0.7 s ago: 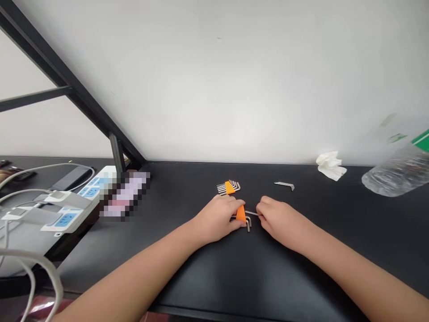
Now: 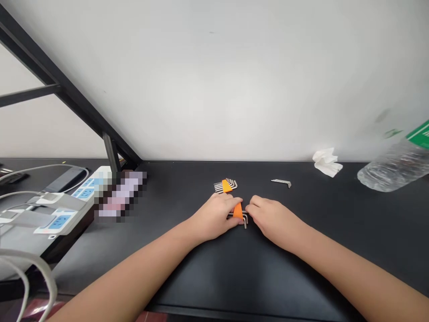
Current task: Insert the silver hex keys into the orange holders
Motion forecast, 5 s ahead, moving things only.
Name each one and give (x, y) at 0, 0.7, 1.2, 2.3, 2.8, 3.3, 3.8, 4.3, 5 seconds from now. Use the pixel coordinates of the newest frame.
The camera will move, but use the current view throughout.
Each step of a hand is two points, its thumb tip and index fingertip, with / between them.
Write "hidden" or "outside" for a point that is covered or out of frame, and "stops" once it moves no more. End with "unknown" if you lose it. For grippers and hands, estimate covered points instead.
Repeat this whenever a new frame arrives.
orange hex key holder: (238, 211) (238, 212) (238, 214) (240, 213) (241, 216) stops
medium silver hex key: hidden hidden (279, 185) (249, 211) (250, 214) (250, 215) hidden hidden hidden
slim silver hex key: hidden hidden hidden hidden (267, 197) (267, 197) (267, 197) (268, 203) (252, 211)
bunch of large silver hex keys: (245, 219) (246, 219) (245, 221) (247, 220) (249, 224) stops
left hand: (241, 221)/(244, 203) (242, 222)/(243, 204) (235, 221)/(244, 204) (239, 222)/(245, 205) (241, 225)/(249, 209) (241, 225)/(250, 210) (243, 224)/(244, 219) (241, 225)/(249, 208) (243, 226)/(249, 210)
right hand: (257, 215)/(255, 223) (281, 188)/(277, 188) (286, 186)/(283, 189) (261, 213)/(262, 217) (266, 214)/(266, 221) (267, 216)/(266, 223) (252, 216)/(249, 222) (281, 203)/(280, 208) (265, 212)/(267, 220)

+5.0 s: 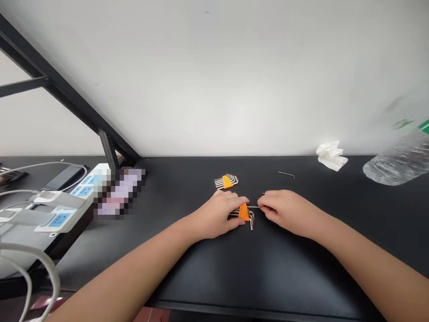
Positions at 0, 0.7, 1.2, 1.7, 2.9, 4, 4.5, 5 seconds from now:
thin silver hex key: (270, 193) (270, 193) (270, 193) (270, 193) (270, 193) (270, 193) (268, 194) (258, 203)
left hand: (244, 221)/(250, 206) (243, 222)/(251, 205) (243, 221)/(252, 205) (244, 220)/(249, 209) (244, 216)/(246, 208) (246, 215)/(249, 193) stops
right hand: (266, 207)/(269, 215) (266, 208)/(272, 216) (266, 210)/(272, 219) (252, 205)/(251, 208) (249, 209)/(248, 205) (256, 213)/(260, 223) (279, 197)/(281, 200) (272, 208)/(272, 210)

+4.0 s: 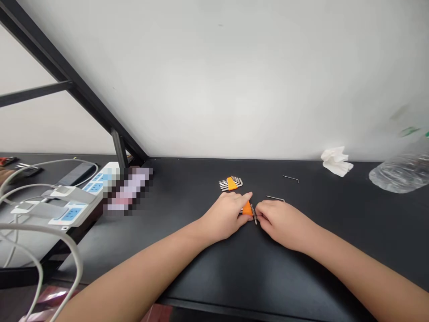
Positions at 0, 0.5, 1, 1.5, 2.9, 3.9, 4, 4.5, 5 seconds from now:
thin silver hex key: (276, 199) (272, 197) (262, 205) (256, 208) (261, 209) (261, 209) (261, 209) (255, 203) (255, 205)
bunch of large silver hex keys: (255, 217) (253, 215) (252, 218) (252, 222) (255, 226) (256, 224) (256, 224) (252, 217) (256, 220)
left hand: (250, 217)/(253, 195) (248, 217)/(254, 198) (245, 219)/(254, 197) (242, 221)/(251, 205) (246, 224)/(257, 214) (246, 221)/(258, 213) (247, 221)/(259, 213) (248, 216)/(249, 202) (252, 221)/(255, 202)
right hand: (259, 215)/(264, 225) (283, 200)/(284, 203) (275, 211)/(276, 212) (269, 213)/(270, 217) (267, 210)/(265, 212) (267, 210)/(265, 213) (265, 208)/(263, 210) (258, 201)/(261, 205) (258, 201)/(261, 204)

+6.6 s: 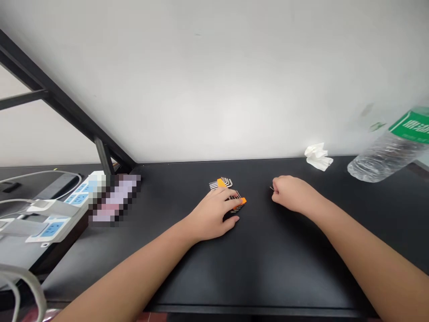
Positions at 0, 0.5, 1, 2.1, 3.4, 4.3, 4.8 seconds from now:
smallest silver hex key: (271, 188) (250, 203) (248, 200) (249, 203) (251, 206) hidden hidden
bunch of large silver hex keys: hidden hidden hidden (245, 216) (247, 220) (232, 214) (228, 208)
left hand: (235, 218)/(247, 204) (237, 215)/(247, 203) (237, 216)/(248, 204) (238, 213)/(246, 216) (239, 217)/(248, 218) (243, 219)/(237, 205) (238, 211)/(234, 200)
right hand: (278, 194)/(280, 197) (259, 207)/(263, 212) (255, 203)/(256, 210) (261, 208)/(256, 213) (260, 209)/(264, 217) (247, 215)/(249, 214) (246, 207)/(243, 211)

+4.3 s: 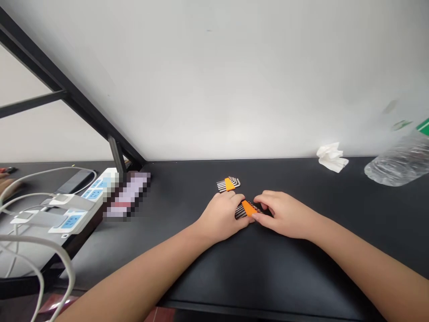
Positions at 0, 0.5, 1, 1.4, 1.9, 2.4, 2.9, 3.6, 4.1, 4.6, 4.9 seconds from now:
bunch of large silver hex keys: (241, 214) (236, 207) (242, 216) (244, 217) (249, 200) (259, 193) (259, 192) (258, 197) (256, 200) (255, 204) (255, 204)
left hand: (252, 219)/(246, 204) (247, 211)/(243, 199) (247, 203)/(245, 202) (249, 204)/(248, 203) (248, 208)/(245, 207) (244, 212)/(243, 208) (245, 209)/(243, 207) (247, 206)/(243, 201) (251, 211)/(247, 194) (245, 212)/(244, 195) (242, 209)/(242, 193)
right hand: (256, 215)/(258, 214) (255, 207)/(252, 211) (255, 203)/(248, 205) (254, 203)/(247, 205) (257, 195)/(250, 196) (265, 184)/(260, 187) (270, 185)/(265, 184) (265, 190)/(255, 188) (248, 204)/(250, 210) (258, 186)/(259, 191) (259, 182)/(262, 189)

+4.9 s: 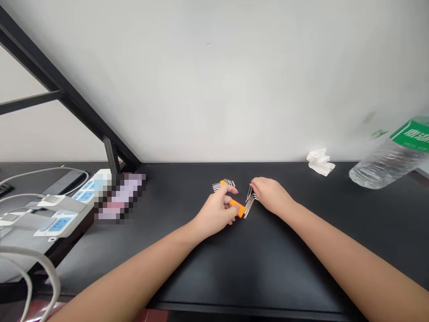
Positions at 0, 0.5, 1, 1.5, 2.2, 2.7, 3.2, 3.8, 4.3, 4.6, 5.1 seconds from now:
smallest silver hex key: hidden hidden hidden hidden hidden (249, 185) (249, 182) (249, 182) (249, 182) (249, 182) (261, 181)
bunch of small silver hex keys: (250, 196) (250, 195) (250, 194) (250, 193) (250, 192) (250, 189) (250, 189) (248, 189) stops
right hand: (253, 185)/(255, 191) (255, 184)/(259, 192) (256, 185)/(261, 191) (261, 192)/(260, 195) (263, 193)/(261, 194) (259, 184)/(259, 186) (262, 188)/(260, 190) (262, 192)/(261, 197) (261, 183)/(255, 185) (266, 184)/(264, 187) (271, 188)/(271, 189)

